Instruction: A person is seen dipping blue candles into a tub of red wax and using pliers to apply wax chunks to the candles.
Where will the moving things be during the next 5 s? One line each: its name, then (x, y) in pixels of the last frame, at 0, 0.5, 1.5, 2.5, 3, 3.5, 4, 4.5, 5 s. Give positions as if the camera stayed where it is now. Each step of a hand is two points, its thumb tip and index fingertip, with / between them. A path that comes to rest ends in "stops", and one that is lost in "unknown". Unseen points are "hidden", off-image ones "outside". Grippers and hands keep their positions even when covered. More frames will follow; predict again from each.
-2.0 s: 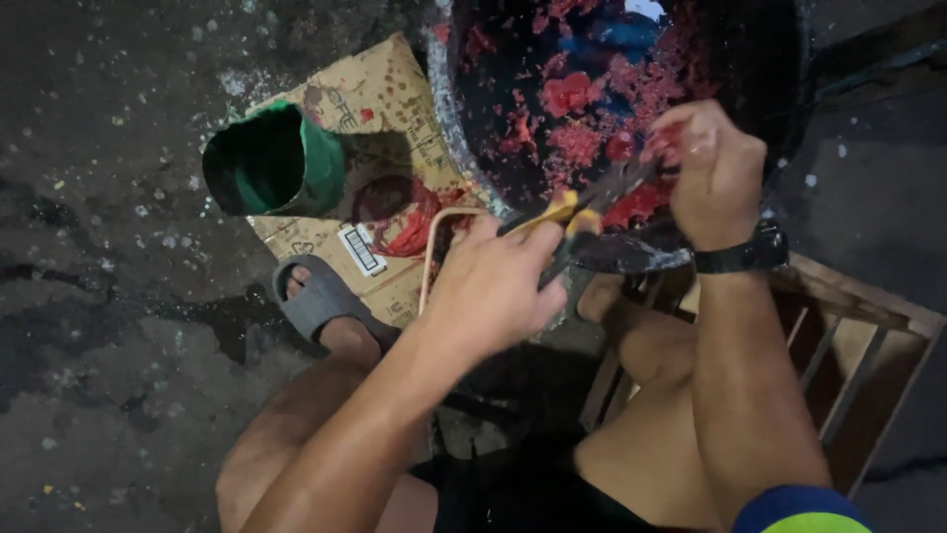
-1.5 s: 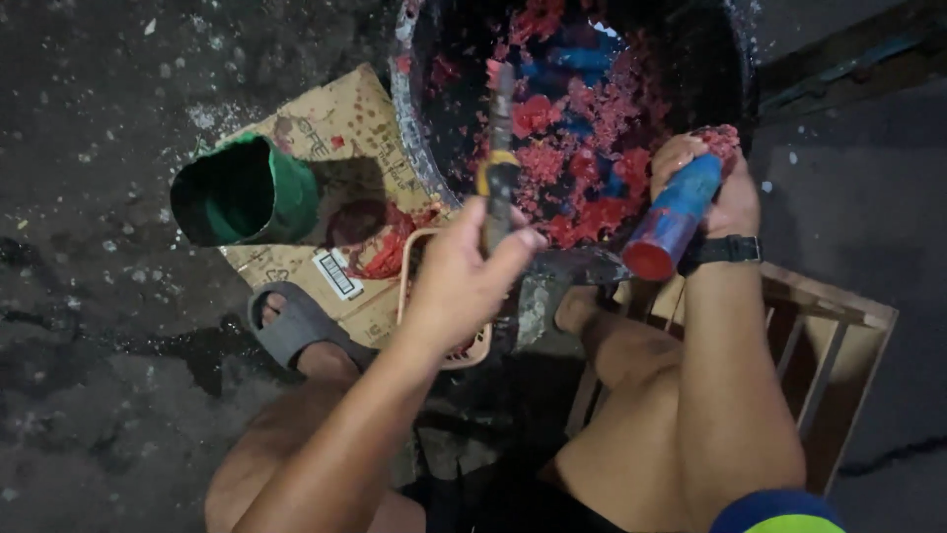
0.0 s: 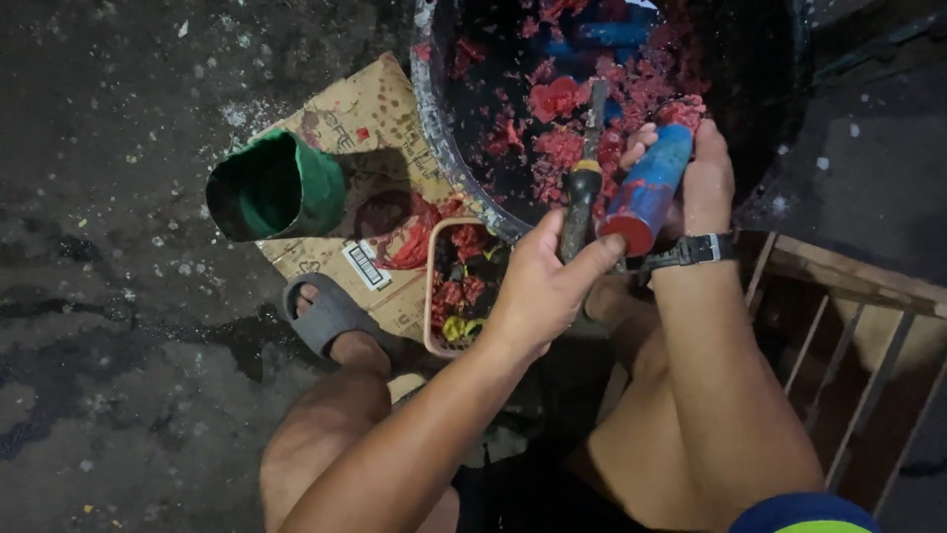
yellow and black pliers: (586, 172) (583, 173) (546, 175) (539, 213) (554, 150) (540, 196) (520, 197) (543, 192) (580, 208)
blue candle with red wax: (653, 181) (650, 183) (677, 144) (660, 217) (629, 236) (664, 171) (645, 172) (658, 165) (669, 160)
left hand: (621, 242)/(601, 237) (618, 244)/(599, 237) (542, 264)/(534, 221) (520, 275)/(515, 238) (551, 227)/(531, 208) (525, 269)/(515, 237) (523, 282)/(505, 246) (539, 277)/(521, 245) (566, 289)/(540, 285)
right hand: (661, 135)/(637, 132) (659, 150)/(633, 138) (725, 75)/(731, 20) (612, 172)/(610, 126) (594, 155)/(585, 152) (697, 109)/(665, 67) (636, 139)/(628, 91) (613, 151)/(639, 112) (652, 128)/(660, 102)

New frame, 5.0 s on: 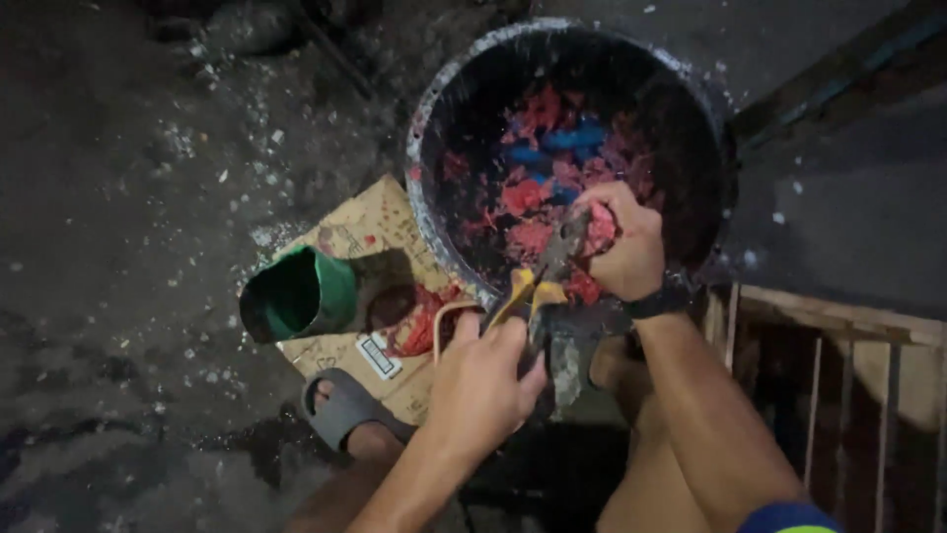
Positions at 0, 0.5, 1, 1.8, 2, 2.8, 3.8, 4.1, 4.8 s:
yellow and black pliers: (534, 290) (543, 270) (551, 269) (552, 259) (552, 257) (541, 270) (533, 269) (539, 271) (542, 267)
blue candle with red wax: (601, 244) (611, 225) (616, 229) (625, 214) (651, 211) (635, 214) (616, 213) (602, 221) (589, 233)
left hand: (534, 358)/(512, 357) (551, 331)/(523, 323) (570, 320)/(546, 304) (554, 351)/(540, 322) (561, 325)/(532, 321) (540, 338)/(520, 318) (539, 327)/(511, 314) (547, 329)/(519, 318) (535, 307)/(522, 306)
right hand: (583, 222)/(583, 203) (585, 213)/(594, 187) (597, 231)/(615, 196) (602, 212)/(620, 197) (617, 217)/(632, 196) (622, 230)/(633, 177) (601, 236)/(611, 174) (601, 237)/(596, 196) (585, 252)/(579, 216)

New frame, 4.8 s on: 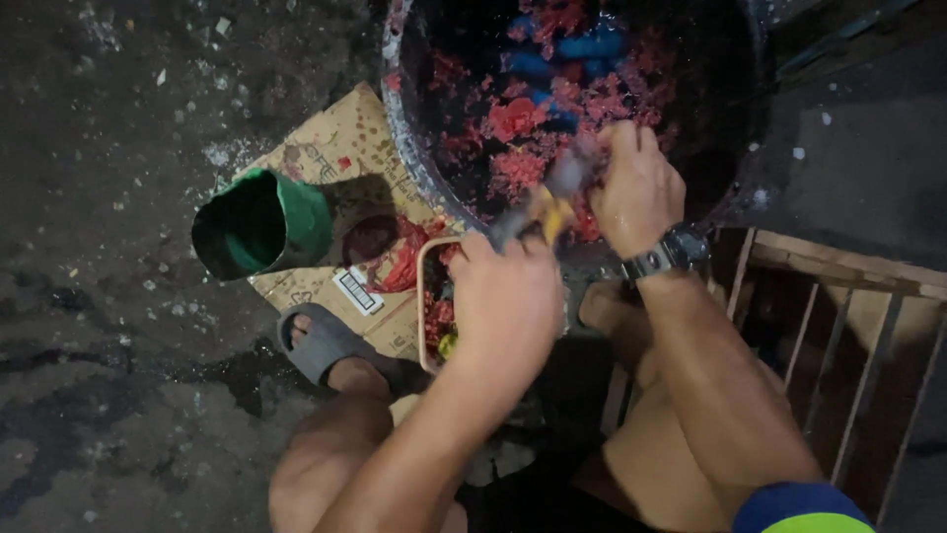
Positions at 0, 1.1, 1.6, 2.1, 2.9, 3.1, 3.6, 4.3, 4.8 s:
yellow and black pliers: (547, 210) (497, 212) (499, 226) (500, 250) (419, 353) (426, 364) (424, 369) (402, 340) (445, 342)
blue candle with red wax: (604, 170) (613, 154) (581, 170) (629, 209) (520, 362) (517, 374) (502, 390) (586, 393) (877, 373)
left hand: (536, 258)/(521, 256) (505, 282)/(471, 271) (501, 301)/(467, 283) (494, 305)/(475, 289) (432, 388)/(416, 383) (434, 406)/(421, 393) (428, 390)/(419, 387) (414, 367)/(396, 364) (459, 371)/(436, 364)
right hand: (595, 192)/(594, 149) (589, 171)/(612, 111) (597, 188)/(563, 135) (579, 200)/(549, 174) (471, 325)/(468, 301) (480, 332)/(488, 308) (459, 344)/(464, 336) (540, 387)/(576, 312) (858, 346)/(946, 310)

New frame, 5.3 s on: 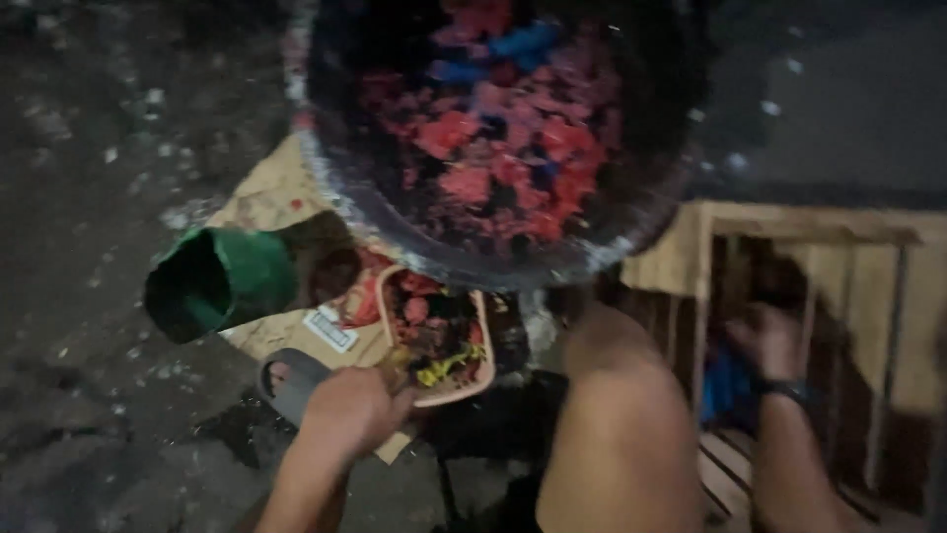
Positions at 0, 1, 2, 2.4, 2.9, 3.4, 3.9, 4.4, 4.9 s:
yellow and black pliers: (395, 370) (372, 330) (330, 250) (332, 242) (389, 266) (361, 305) (406, 272) (312, 248) (335, 277)
blue candle with red wax: hidden hidden (518, 65) (540, 118) (496, 173) (487, 178) (483, 181) (493, 244) (471, 240)
left hand: (414, 392)/(392, 396) (349, 391)/(375, 389) (359, 347)/(378, 340) (364, 331)/(366, 320) (408, 354)/(385, 323) (399, 377)/(330, 312) (408, 319)/(395, 288) (342, 322)/(314, 308) (350, 361)/(314, 338)
right hand: (730, 325)/(746, 308) (530, 198)/(513, 189) (546, 155)/(535, 118) (514, 168)/(514, 90) (496, 177)/(503, 168) (454, 174)/(461, 97) (437, 164)/(452, 111) (456, 190)/(461, 126) (458, 179)/(438, 146)

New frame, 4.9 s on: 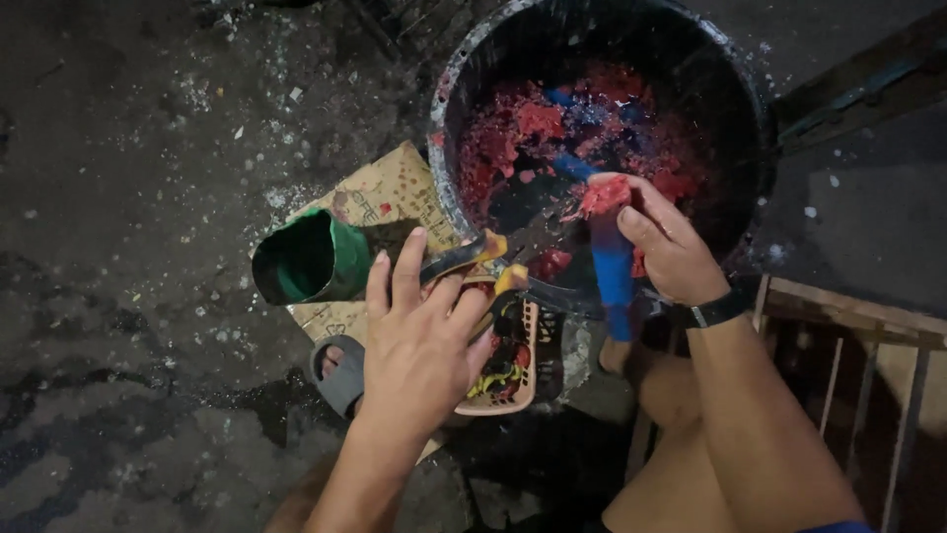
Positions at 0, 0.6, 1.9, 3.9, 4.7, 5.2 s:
yellow and black pliers: (500, 264) (521, 296) (458, 382) hidden (507, 293) (538, 256)
blue candle with red wax: (611, 258) (615, 273) (508, 380) hidden hidden hidden
left hand: (490, 336)/(476, 309) (528, 365)/(500, 349) (461, 395)/(460, 400) unknown
right hand: (621, 207)/(595, 180) (581, 251)/(598, 171) (497, 365)/(496, 342) (566, 206)/(572, 202) (602, 223)/(645, 239) (649, 174)/(648, 148)

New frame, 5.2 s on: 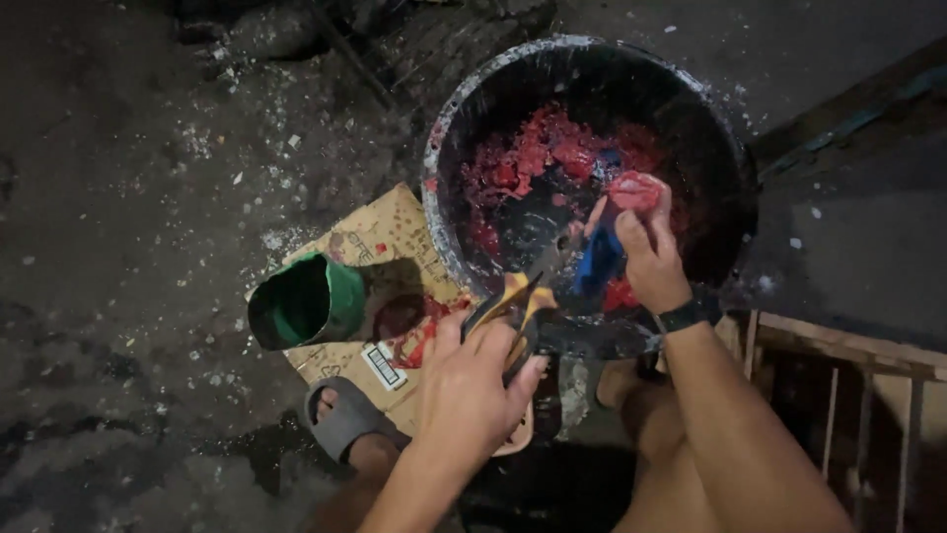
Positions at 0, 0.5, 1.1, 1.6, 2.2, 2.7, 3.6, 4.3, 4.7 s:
yellow and black pliers: (525, 295) (541, 284) (543, 264) (526, 294) (502, 325) (467, 366) (447, 442) (452, 436) (465, 431)
blue candle with red wax: (611, 237) (604, 249) (610, 273) (596, 238) (558, 258) (508, 288) (538, 447) (519, 424) (849, 418)
left hand: (539, 365)/(503, 353) (586, 336)/(561, 311) (570, 342)/(527, 339) (529, 357)/(499, 351) (538, 395)/(499, 386) (504, 428)/(469, 426) (449, 482)/(442, 477) (447, 444)/(445, 457) (478, 463)/(449, 468)
right hand: (628, 214)/(627, 189) (653, 184)/(582, 219) (636, 231)/(637, 202) (579, 226)/(605, 183) (566, 245)/(561, 193) (504, 276)/(500, 254) (495, 418)/(505, 388) (501, 441)/(497, 395) (827, 388)/(882, 363)

